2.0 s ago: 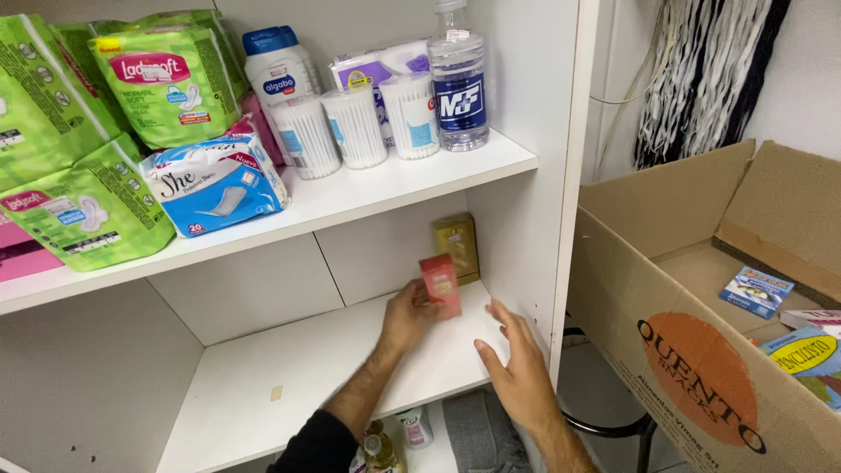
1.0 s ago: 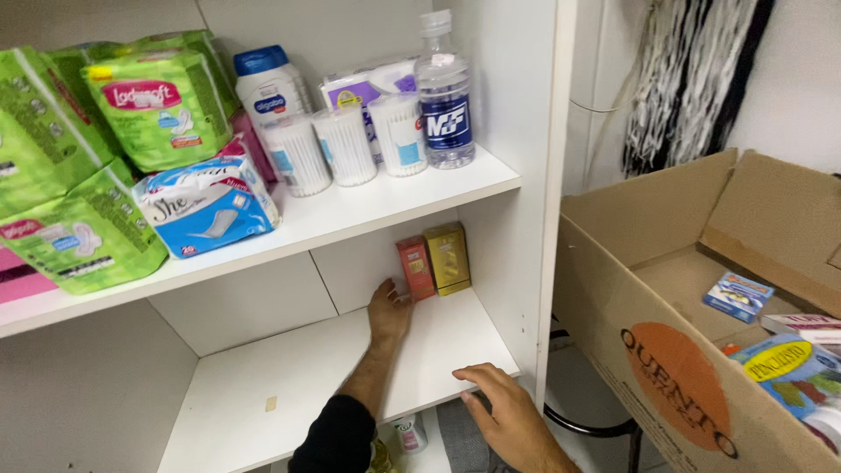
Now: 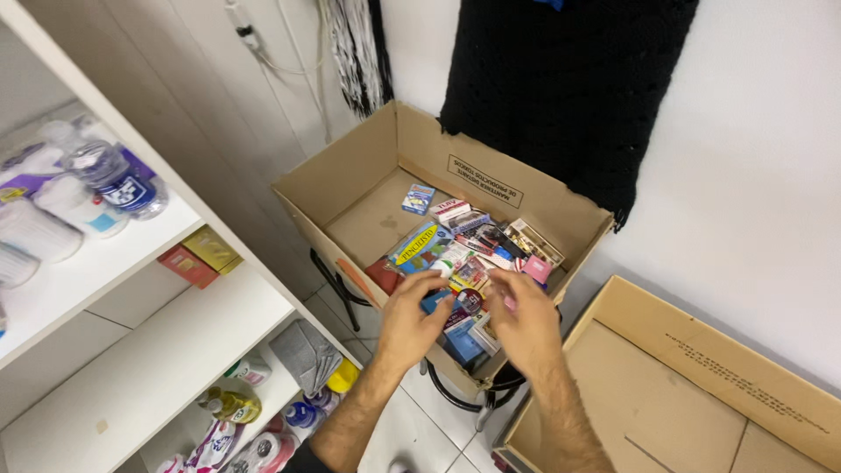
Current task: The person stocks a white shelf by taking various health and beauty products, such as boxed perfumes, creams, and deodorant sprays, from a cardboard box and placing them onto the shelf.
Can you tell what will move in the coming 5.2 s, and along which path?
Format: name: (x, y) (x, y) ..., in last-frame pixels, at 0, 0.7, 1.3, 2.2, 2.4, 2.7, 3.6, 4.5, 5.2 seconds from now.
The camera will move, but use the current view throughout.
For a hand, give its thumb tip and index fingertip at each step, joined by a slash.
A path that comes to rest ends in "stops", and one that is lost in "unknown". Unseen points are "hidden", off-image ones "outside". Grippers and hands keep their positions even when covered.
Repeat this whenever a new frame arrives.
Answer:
red and white sunburst box: hidden (513, 257) (518, 264) (488, 230) (462, 209) (432, 212) (239, 339) (194, 289) (178, 263)
pink box with navy band: (535, 271) (520, 292) (527, 319) (516, 240) (506, 209) (484, 201) (266, 350) (220, 318) (207, 304)
left hand: (449, 297)/(448, 281) (506, 271)/(497, 266) (519, 271)/(510, 278) (494, 236)/(487, 239) (463, 212)/(454, 207) (429, 217)/(416, 205) (239, 350)/(217, 337) (197, 299)/(175, 288) (185, 298)/(159, 293)
right hand: (487, 294)/(486, 275) (526, 268)/(534, 261) (530, 289)/(555, 285) (512, 228)/(542, 224) (509, 204)/(538, 190) (484, 196)/(512, 181) (261, 364)/(275, 311) (212, 326)/(223, 292) (192, 313)/(209, 282)

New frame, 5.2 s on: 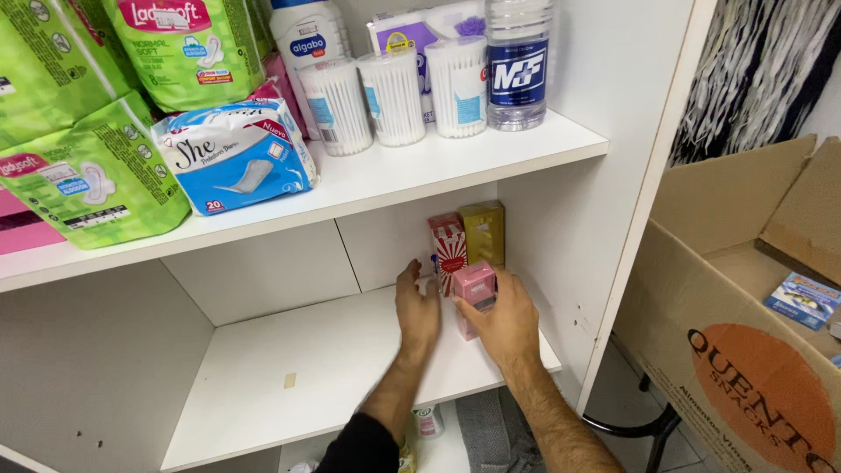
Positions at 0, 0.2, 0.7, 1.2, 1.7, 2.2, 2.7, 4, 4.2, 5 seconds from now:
pink box with navy band: (474, 297) (463, 284) (455, 274) (454, 277) (454, 274) (464, 267) (464, 267) hidden hidden hidden
left hand: (441, 281)/(417, 263) (466, 324)/(447, 282) (456, 303)/(443, 279) (454, 300)/(439, 280) (461, 308)/(431, 291) (490, 336)/(468, 303) outside outside outside outside
right hand: (454, 299)/(487, 270) (447, 294)/(479, 260) (451, 307)/(479, 273) (462, 320)/(473, 281) (466, 321)/(475, 278) (510, 339)/(505, 290) outside outside outside outside

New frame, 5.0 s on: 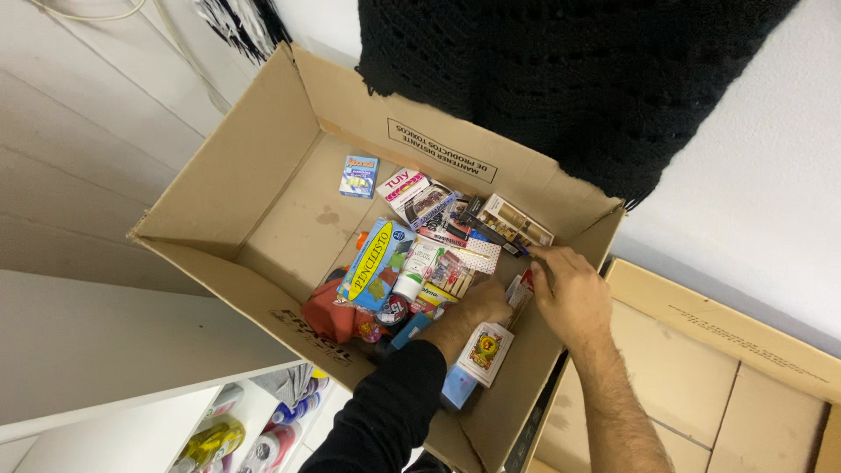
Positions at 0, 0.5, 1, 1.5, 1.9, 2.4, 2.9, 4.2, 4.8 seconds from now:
black perfume box: (493, 231) (493, 231) (493, 231) (493, 231) (493, 231) (493, 231) (493, 231) (486, 216) (471, 205)
white and gold perfume box: (515, 223) (515, 223) (515, 223) (515, 223) (515, 223) (515, 223) (515, 223) (510, 229) (494, 229)
blue cream box with purple stripe: (456, 384) (456, 384) (456, 384) (456, 384) (456, 384) (456, 384) (442, 368) (414, 343) (414, 343)
blue and yellow Pencilisto pack: (376, 264) (376, 264) (386, 237) (351, 221) (325, 234) stops
rust-red cloth pouch: (331, 313) (331, 313) (331, 313) (331, 313) (334, 276) stops
left hand: (509, 306)/(491, 296) (449, 330)/(460, 316) (410, 296)/(396, 225) (364, 263)/(356, 233) (385, 341)/(393, 312) (365, 301)/(370, 294) (408, 378)/(437, 331) (517, 225)/(490, 212) (506, 227)/(481, 202)
right hand: (536, 266)/(532, 255) (536, 268)/(529, 256) (532, 267)/(527, 257) (534, 268)/(531, 257) (534, 269)/(529, 255) (530, 270)/(529, 257) (539, 258)/(531, 249) (529, 245)/(527, 226) (478, 262)/(503, 230)

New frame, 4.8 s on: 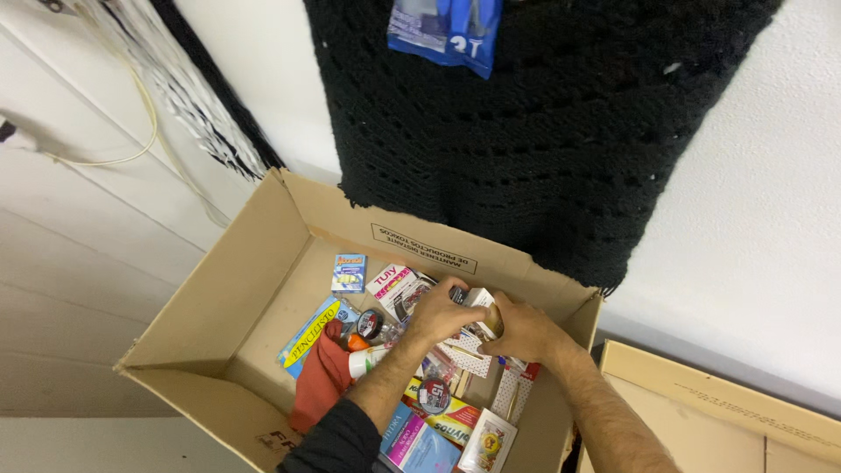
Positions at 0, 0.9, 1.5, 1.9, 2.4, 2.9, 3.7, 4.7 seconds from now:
black perfume box: (459, 296) (413, 377) outside outside outside outside outside outside
white and gold perfume box: (485, 314) (465, 374) outside outside outside outside outside outside
left hand: (494, 317)/(468, 291) (436, 380)/(413, 352) outside outside outside outside outside outside
right hand: (472, 353)/(493, 316) (429, 403)/(462, 350) outside outside outside outside outside outside

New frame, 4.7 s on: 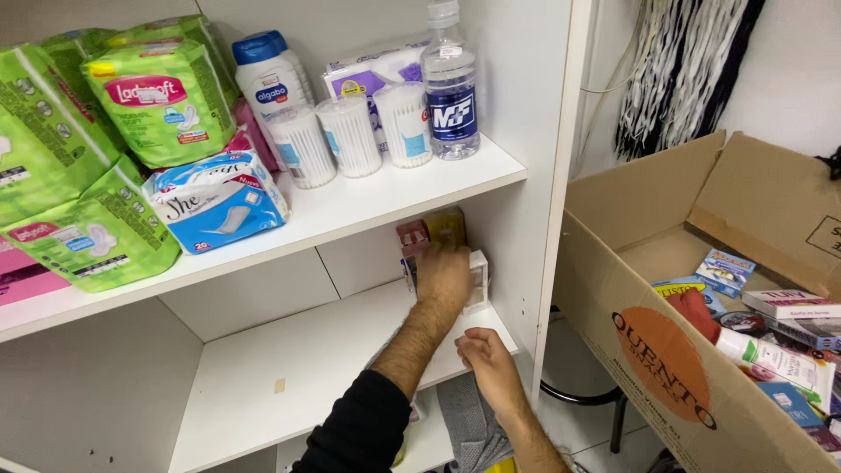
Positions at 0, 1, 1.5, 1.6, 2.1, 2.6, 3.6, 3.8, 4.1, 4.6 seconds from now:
white and gold perfume box: (474, 279) (463, 251) (462, 242) (459, 239) (466, 254) stops
blue cream box with purple stripe: (796, 414) (796, 414) (796, 414) (796, 414) (796, 414) (796, 414) outside outside outside outside
left hand: (469, 274)/(464, 260) (448, 243)/(449, 234) (473, 252)/(462, 224) (478, 268)/(464, 228) (584, 358)/(579, 334) outside (781, 393)/(832, 402) (826, 386)/outside outside outside/(795, 302)
right hand: (465, 338)/(464, 333) (455, 355)/(454, 339) (462, 350)/(455, 333) (468, 350)/(464, 334) (630, 404)/(618, 385) outside outside outside outside outside

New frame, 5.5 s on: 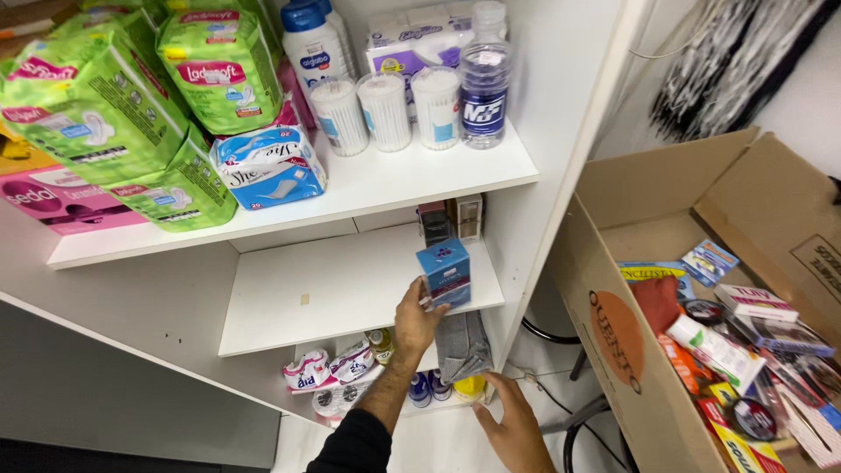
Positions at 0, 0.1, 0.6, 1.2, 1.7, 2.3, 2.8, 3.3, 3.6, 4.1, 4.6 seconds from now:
blue cream box with purple stripe: (445, 275) (428, 271) (396, 238) (397, 223) (396, 213) (402, 209) stops
left hand: (449, 307)/(430, 279) (433, 302)/(421, 281) (396, 263)/(380, 238) (399, 241)/(382, 217) (402, 238)/(371, 221) (414, 247)/(379, 224) (422, 247)/(387, 225) (519, 321)/(498, 277) (680, 356)/(674, 306) (772, 359)/(756, 330) (662, 307)/(648, 276)
right hand: (476, 404)/(483, 373) (473, 403)/(477, 373) (445, 353)/(447, 328) (445, 329)/(446, 301) (441, 323)/(442, 289) (434, 318)/(427, 282) (433, 302)/(429, 264) (524, 342)/(532, 308) (707, 387)/(724, 343) outside outside

